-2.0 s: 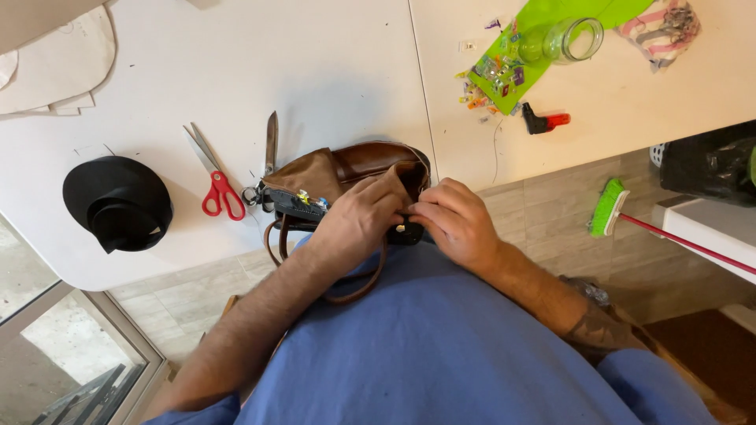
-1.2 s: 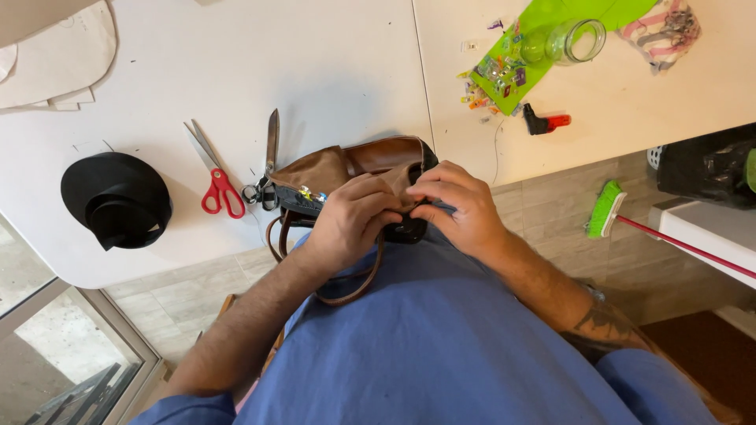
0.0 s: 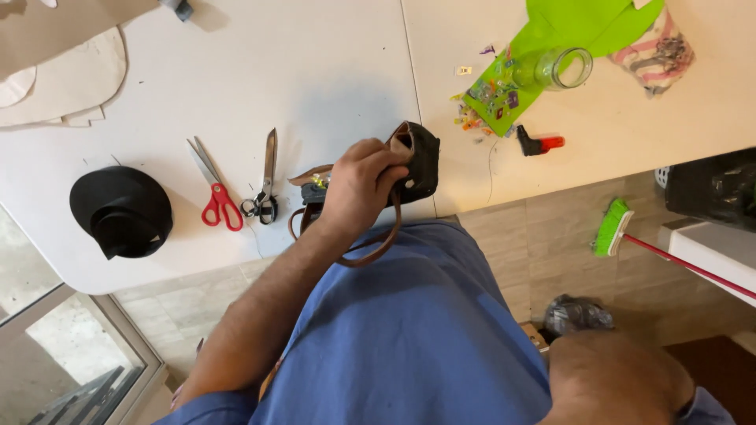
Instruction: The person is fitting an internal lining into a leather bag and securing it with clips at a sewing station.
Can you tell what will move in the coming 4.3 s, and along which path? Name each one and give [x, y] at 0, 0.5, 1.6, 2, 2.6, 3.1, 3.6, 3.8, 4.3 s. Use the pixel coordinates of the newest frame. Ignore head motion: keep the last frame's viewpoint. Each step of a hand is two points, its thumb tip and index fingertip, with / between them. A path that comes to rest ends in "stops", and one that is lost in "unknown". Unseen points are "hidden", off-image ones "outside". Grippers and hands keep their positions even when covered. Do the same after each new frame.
dark leather bag with tan lining: [369, 177] [392, 168] [379, 184] [376, 191] [377, 200] [404, 198] [401, 214] [398, 215] [388, 204]
pink sewing clip: hidden hidden [443, 158] [436, 158] [405, 184] [445, 175] hidden hidden hidden
left hand: [409, 165]/[401, 161] [431, 150]/[435, 139] [445, 165]/[435, 164] [442, 172]/[431, 171] [404, 190]/[392, 160] [358, 213]/[353, 195] [360, 217]/[354, 198] [352, 211]/[351, 198] [357, 220]/[353, 207]
right hand: [515, 232]/[522, 234] [663, 264]/[670, 274] [438, 161]/[446, 145] [436, 174]/[452, 158] [430, 184]/[424, 167] [468, 177]/[462, 159] [373, 210]/[375, 209] stops

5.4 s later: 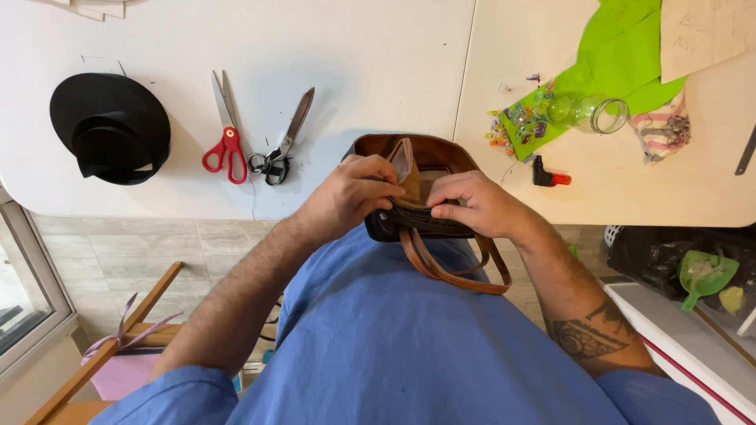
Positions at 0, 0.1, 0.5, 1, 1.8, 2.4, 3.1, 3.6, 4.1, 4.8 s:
dark leather bag with tan lining: [416, 189] [415, 189] [415, 187] [422, 187] [455, 185] [457, 183] [447, 184] [453, 183] stops
orange sewing clip: hidden hidden hidden hidden [493, 138] [480, 174] [447, 215] [450, 211] [464, 210] [459, 209]
pink sewing clip: hidden hidden hidden hidden hidden hidden [525, 150] [525, 150] [525, 150] [503, 152]
left hand: [398, 203]/[404, 193] [399, 203]/[403, 195] [401, 203]/[402, 200] [408, 197]/[408, 197] [426, 201]/[423, 203] [435, 195]/[432, 198] [433, 197]/[429, 200] [447, 198]/[442, 201] [436, 197]/[431, 201] [433, 202]/[428, 203]
right hand: [428, 210]/[423, 210] [430, 208]/[425, 209] [424, 211]/[421, 211] [424, 214]/[429, 209] [497, 143]/[495, 138] [481, 174]/[480, 168] [446, 215]/[456, 209] [449, 207]/[463, 205] [453, 204]/[450, 193] [504, 162]/[507, 157]

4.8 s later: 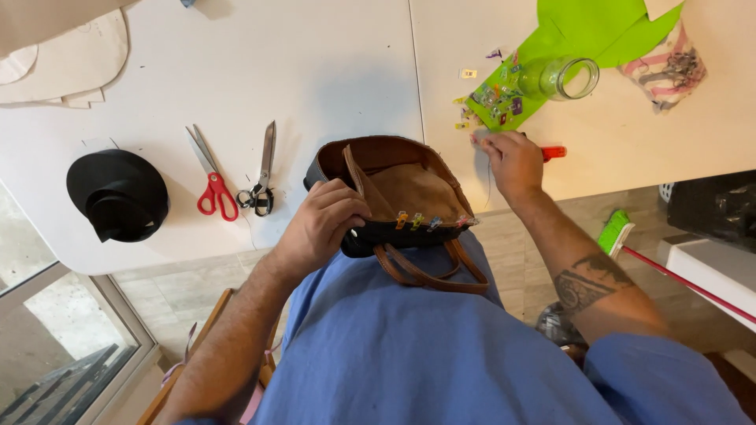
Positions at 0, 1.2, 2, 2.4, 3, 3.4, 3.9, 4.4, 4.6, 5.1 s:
dark leather bag with tan lining: [390, 195] [374, 200] [354, 212] [362, 212] [365, 207] stops
pink sewing clip: [463, 221] hidden hidden hidden hidden [407, 167] [403, 160] stops
left hand: [369, 219]/[369, 218] [370, 220]/[366, 217] [369, 233]/[362, 219] [363, 222]/[358, 222] [382, 212]/[377, 209] [387, 205]/[389, 208] [391, 208]/[382, 208] [395, 205]/[382, 204] [393, 203]/[383, 208] [406, 212]/[388, 209]
right hand: [483, 147]/[485, 140] [374, 222]/[374, 213] [387, 227]/[386, 216] [397, 211]/[396, 203] [408, 205]/[406, 200] [419, 203]/[424, 198] [407, 222]/[402, 198] [408, 209]/[402, 195] [406, 210]/[397, 198] [404, 208]/[412, 203]

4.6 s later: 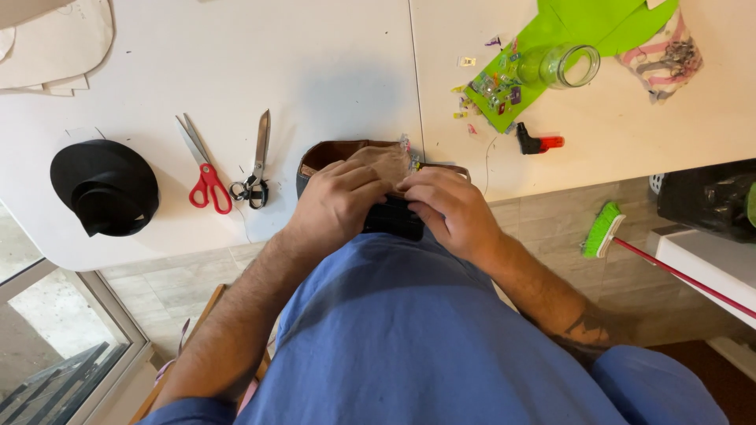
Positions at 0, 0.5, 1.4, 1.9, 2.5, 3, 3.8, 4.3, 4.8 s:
dark leather bag with tan lining: [369, 189] [365, 190] [361, 195] [361, 198] [366, 196] [365, 196] [358, 203] [351, 210] [346, 159]
pink sewing clip: [405, 143] [402, 142] [403, 157] [390, 150] [393, 149] [391, 146] [378, 161] [369, 168] [386, 99]
yellow sewing clip: [459, 114] [459, 114] [459, 114] [459, 114] [459, 114] [458, 107] [394, 176] [374, 199] [390, 205]
left hand: [394, 191]/[382, 196] [408, 199]/[388, 197] [406, 206]/[389, 195] [377, 210]/[360, 205] [376, 206]/[359, 210] [373, 205]/[356, 207] [376, 196]/[359, 203] [380, 200]/[362, 205] [374, 209]/[366, 209]
right hand: [406, 198]/[397, 186] [404, 197]/[412, 192] [396, 204]/[395, 193] [394, 211]/[396, 198] [423, 178]/[418, 170] [456, 116]/[466, 115] [395, 188]/[396, 173] [376, 201]/[387, 192] [395, 202]/[399, 199]

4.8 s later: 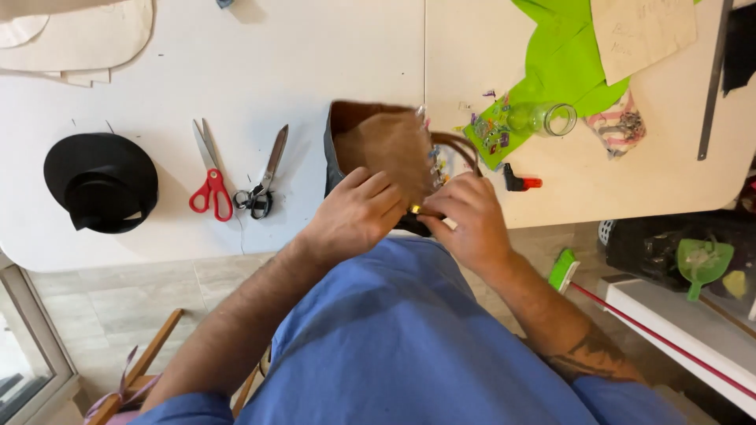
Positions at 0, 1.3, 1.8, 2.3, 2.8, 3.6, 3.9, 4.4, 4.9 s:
dark leather bag with tan lining: [380, 165] [370, 128] [371, 122] [360, 137] [352, 171] [365, 214] [364, 213] [350, 229] [349, 234]
pink sewing clip: [423, 117] [410, 137] [414, 138] [386, 158] [339, 193] [329, 210] hidden hidden hidden
orange sewing clip: hidden [372, 185] [369, 184] hidden hidden hidden hidden [302, 191] [304, 200]
yellow sewing clip: [416, 209] [340, 181] [345, 170] [321, 173] [279, 151] hidden hidden [325, 184] [325, 190]
left hand: [406, 209]/[394, 211] [395, 93]/[387, 105] [405, 89]/[395, 96] [394, 172]/[395, 173] [326, 189]/[330, 193] [346, 215]/[346, 200] [340, 216]/[339, 207] [330, 225]/[331, 212] [323, 238]/[323, 228]
right hand: [418, 208]/[422, 205] [411, 118]/[417, 108] [416, 119]/[417, 115] [406, 164]/[410, 160] [361, 186]/[367, 176] [348, 207]/[361, 210] [348, 211]/[355, 212] [366, 224]/[369, 221] [364, 232]/[372, 234]

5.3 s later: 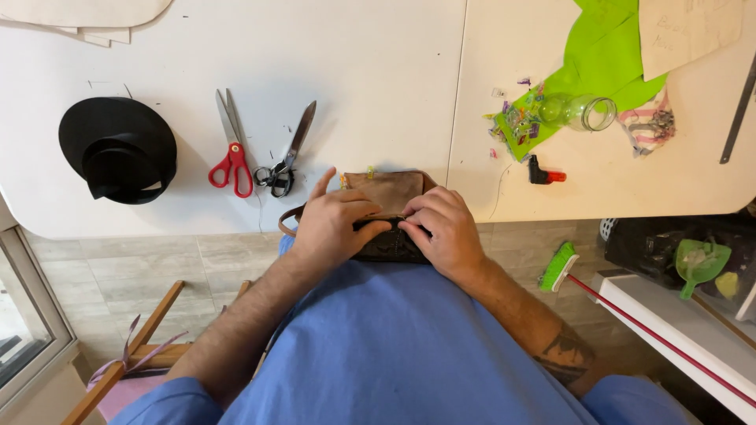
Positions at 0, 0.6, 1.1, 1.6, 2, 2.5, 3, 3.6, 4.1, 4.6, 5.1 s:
dark leather bag with tan lining: [387, 218] [392, 218] [403, 215] [398, 217] [393, 223] [393, 225] [398, 221] [403, 224] [400, 222] [398, 220] [395, 226]
orange sewing clip: [344, 179] [350, 177] [356, 176] [352, 177] [348, 179] [344, 180] [354, 181] [359, 182] [352, 182] [349, 181] hidden
yellow sewing clip: [371, 171] [380, 172] [384, 170] [372, 174] [366, 179] [372, 180] [383, 175] [388, 178] [381, 177] [377, 177] [369, 183]
pink sewing clip: [494, 153] [494, 153] [482, 159] [470, 154] [410, 208] [399, 220] [398, 215] [403, 218] [400, 211] [398, 211] [404, 215]
purple sewing clip: hidden hidden hidden hidden hidden hidden hidden [533, 133] [531, 135] [545, 141] [399, 200]
left hand: [385, 225]/[378, 212] [395, 221]/[381, 215] [391, 214]/[379, 207] [393, 213]/[380, 206] [397, 221]/[381, 214] [395, 228]/[378, 224] [380, 232]/[368, 215] [362, 231]/[366, 215] [370, 220]/[364, 217] stops
right hand: [400, 218]/[410, 223] [413, 218]/[418, 214] [483, 159]/[499, 151] [479, 149]/[472, 139] [412, 207]/[410, 199] [403, 219]/[404, 213] [509, 139]/[511, 130] [532, 135]/[538, 133] [524, 134]/[538, 128] [538, 137]/[545, 132] [400, 196]/[402, 189]

